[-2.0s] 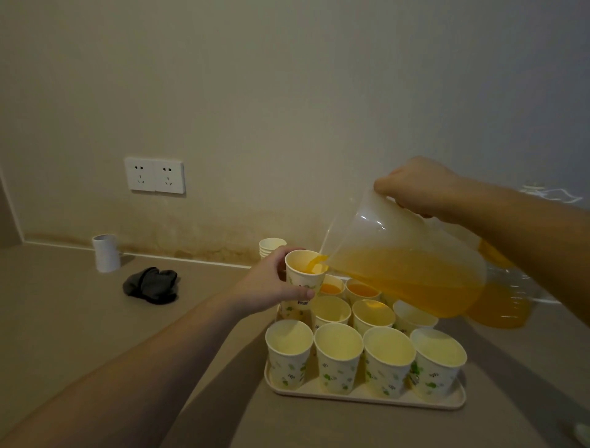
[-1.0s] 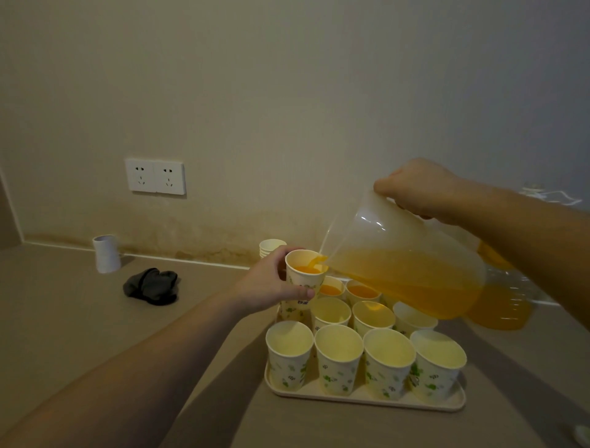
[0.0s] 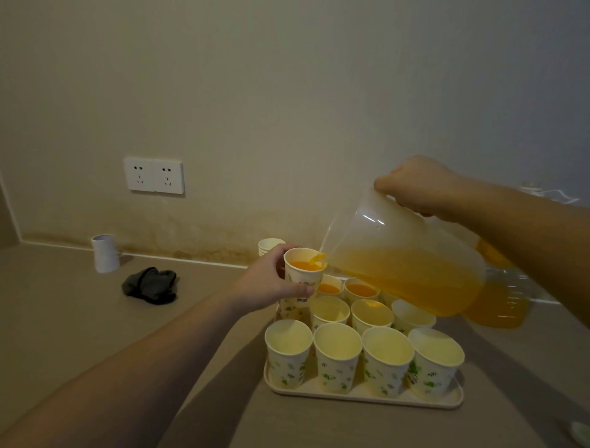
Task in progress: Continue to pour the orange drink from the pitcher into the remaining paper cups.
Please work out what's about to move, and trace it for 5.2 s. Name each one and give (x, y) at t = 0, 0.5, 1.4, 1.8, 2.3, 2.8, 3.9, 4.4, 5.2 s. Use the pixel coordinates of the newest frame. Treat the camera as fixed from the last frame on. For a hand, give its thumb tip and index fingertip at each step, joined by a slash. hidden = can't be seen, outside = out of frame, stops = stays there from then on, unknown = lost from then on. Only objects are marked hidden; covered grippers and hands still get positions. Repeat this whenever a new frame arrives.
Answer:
clear plastic pitcher: (402, 252) (399, 251) (397, 253) (395, 239) (375, 237) (374, 245) (372, 249) (375, 249) (406, 246)
paper cup with green print: (303, 273) (304, 272) (302, 273) (294, 272) (271, 292) (280, 302) (290, 313) (290, 313) hidden
left hand: (313, 292)/(303, 249) (315, 291)/(303, 248) (315, 289)/(302, 248) (305, 286)/(292, 246) (279, 307)/(273, 268) (286, 319)/(283, 280) (295, 331)/(281, 275) (292, 331)/(283, 275) (327, 323)/(337, 285)
right hand: (381, 187)/(395, 198) (379, 186)/(394, 195) (385, 188)/(399, 196) (407, 176)/(418, 184) (398, 174)/(413, 183) (402, 187)/(417, 195) (399, 190)/(414, 198) (403, 187)/(417, 198) (430, 182)/(448, 193)

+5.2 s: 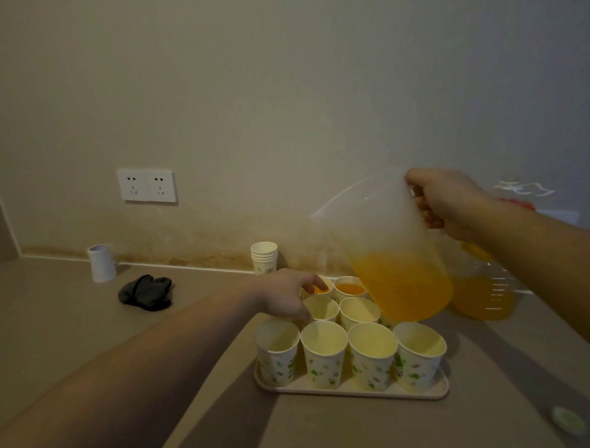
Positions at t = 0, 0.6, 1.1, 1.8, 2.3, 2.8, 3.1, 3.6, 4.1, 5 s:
clear plastic pitcher: (385, 243) (392, 249) (392, 248) (404, 247) (413, 248) (419, 250) stops
paper cup with green print: (320, 314) (320, 314) (320, 306) (313, 269) (318, 263) (319, 267) stops
left hand: (315, 321)/(325, 284) (316, 323)/(313, 300) (317, 311)/(306, 301) (316, 272)/(306, 256) (330, 263)/(315, 224) (333, 262)/(314, 225) (334, 268)/(315, 235) (332, 270)/(320, 243) (336, 271)/(323, 243) (338, 271)/(324, 246)
right hand: (405, 180)/(421, 190) (411, 188)/(425, 198) (410, 186)/(425, 197) (418, 185)/(429, 197) (413, 185)/(423, 199) (408, 187)/(421, 200) (405, 189)/(418, 201) (403, 187)/(420, 197) stops

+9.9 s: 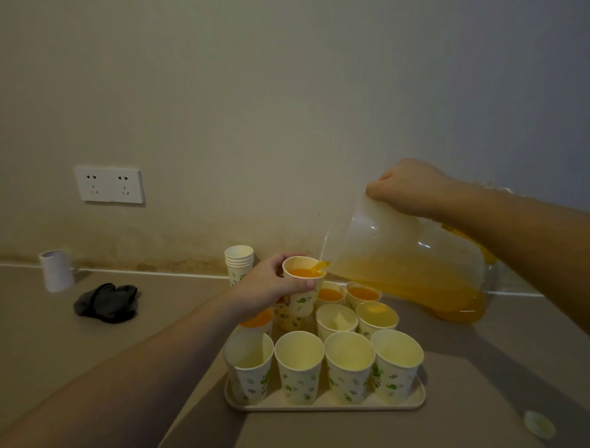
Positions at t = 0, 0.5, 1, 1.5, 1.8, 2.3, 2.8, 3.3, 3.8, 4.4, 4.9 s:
clear plastic pitcher: (401, 253) (399, 254) (394, 255) (395, 256) (400, 256) (396, 260) stops
paper cup with green print: (302, 285) (301, 283) (300, 283) (297, 295) (296, 303) (295, 316) (295, 320) (296, 321) stops
left hand: (318, 286)/(305, 255) (317, 284)/(302, 255) (314, 282)/(300, 254) (311, 288)/(305, 257) (309, 297)/(306, 265) (302, 321)/(306, 283) (302, 330)/(309, 291) (301, 327)/(307, 298) (301, 329)/(307, 299) (298, 332)/(313, 291) (294, 338)/(311, 292)
right hand: (373, 187)/(389, 202) (373, 188)/(392, 200) (383, 192)/(394, 200) (388, 194)/(401, 203) (391, 193)/(404, 203) (389, 198)/(400, 204) (387, 200)/(399, 208) (387, 200)/(399, 207) (387, 201)/(400, 208) (390, 202)/(403, 209) (391, 202)/(404, 209)

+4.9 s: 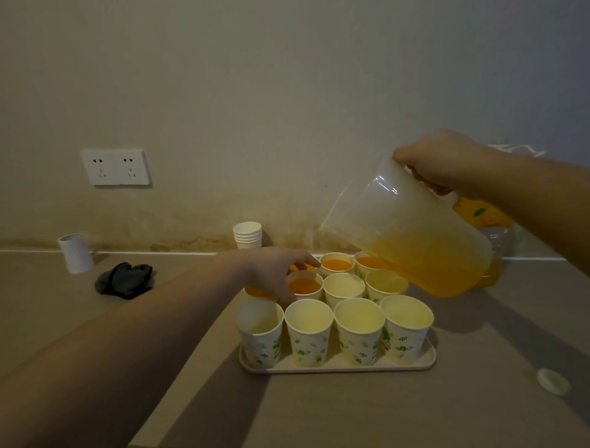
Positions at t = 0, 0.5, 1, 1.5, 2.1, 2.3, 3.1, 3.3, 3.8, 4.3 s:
clear plastic pitcher: (406, 228) (417, 230) (430, 232) (432, 237) (437, 244) (438, 242) (448, 233) (449, 229) (458, 225) (457, 222)
paper cup with green print: (344, 292) (344, 292) (344, 292) (347, 292) (349, 291) (346, 285) (345, 264) (347, 263) (352, 257) (353, 255)
left hand: (303, 306)/(320, 262) (327, 283)/(337, 254) (340, 304)/(347, 271) (347, 306)/(349, 272) (358, 303)/(351, 265) (352, 294)/(348, 256) (353, 262)/(350, 226) (361, 260)/(351, 221) (367, 253)/(353, 209) (368, 252)/(351, 207)
right hand: (398, 163)/(412, 170) (410, 165)/(424, 174) (426, 167)/(438, 173) (427, 173)/(441, 181) (431, 177)/(444, 190) (431, 176)/(444, 186) (428, 166)/(445, 176) (429, 164)/(448, 175) (431, 158)/(449, 170) (431, 156)/(451, 170)

